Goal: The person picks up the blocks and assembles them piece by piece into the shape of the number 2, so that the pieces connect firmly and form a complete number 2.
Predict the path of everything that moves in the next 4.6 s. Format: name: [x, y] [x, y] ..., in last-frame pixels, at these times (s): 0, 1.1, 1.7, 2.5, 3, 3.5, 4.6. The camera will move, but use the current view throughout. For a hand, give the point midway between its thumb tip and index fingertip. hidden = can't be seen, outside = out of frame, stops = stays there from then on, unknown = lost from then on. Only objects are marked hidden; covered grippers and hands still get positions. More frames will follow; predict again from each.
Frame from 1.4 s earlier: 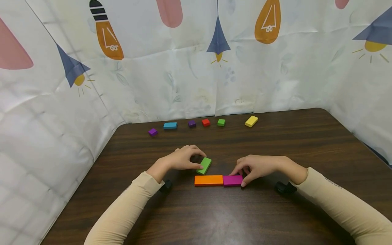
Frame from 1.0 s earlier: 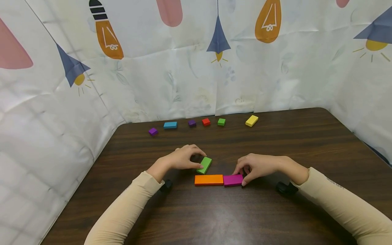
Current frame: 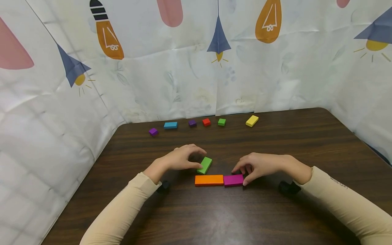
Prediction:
left hand: [198, 162] [192, 172] [194, 174] stops
right hand: [234, 181] [239, 136] [246, 121] [249, 119] [249, 120] [248, 120] [244, 122]

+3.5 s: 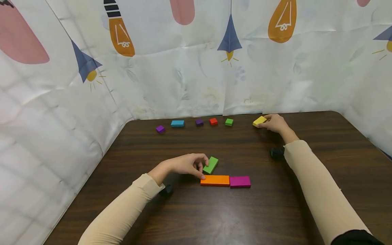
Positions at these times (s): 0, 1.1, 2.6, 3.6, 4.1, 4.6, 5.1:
yellow rectangular block: [260, 121] [254, 123] [242, 131] [230, 141] [225, 147] [221, 150] [219, 151]
right hand: [257, 121] [252, 123] [239, 132] [226, 142] [221, 148] [217, 152] [215, 152]

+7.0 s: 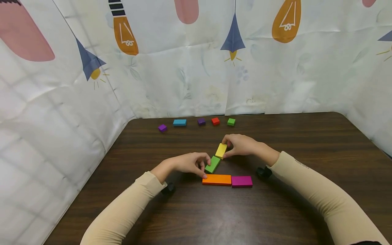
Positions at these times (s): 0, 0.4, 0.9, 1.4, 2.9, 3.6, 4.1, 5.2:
right hand: [218, 152] [217, 152] [217, 152] [218, 151] [228, 117] [229, 120] [228, 122] [233, 123]

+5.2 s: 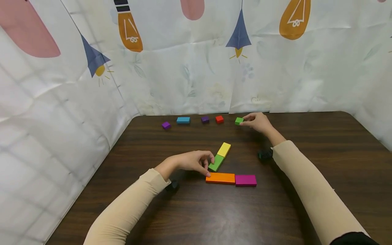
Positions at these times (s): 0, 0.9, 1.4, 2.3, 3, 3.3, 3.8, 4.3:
small green square block: [239, 121] [236, 127] [231, 134] [228, 137] stops
right hand: [237, 122] [234, 128] [229, 135] [225, 138] stops

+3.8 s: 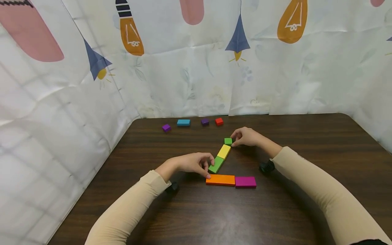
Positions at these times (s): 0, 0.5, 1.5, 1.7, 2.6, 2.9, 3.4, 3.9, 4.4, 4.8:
right hand: [227, 143] [225, 143] [226, 143] [226, 143] [229, 137] [229, 130] [225, 123] [223, 122] [218, 122] [217, 120]

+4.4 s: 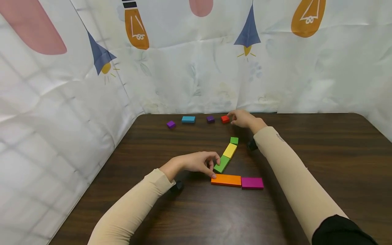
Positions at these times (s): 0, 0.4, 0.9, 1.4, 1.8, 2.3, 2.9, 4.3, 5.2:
small red square block: [225, 119] [225, 119] [225, 120] [226, 119] [230, 120] [232, 123] [234, 128] [234, 133] [234, 134]
right hand: [224, 120] [223, 118] [223, 119] [223, 119] [226, 120] [229, 123] [231, 129] [231, 134] [231, 135]

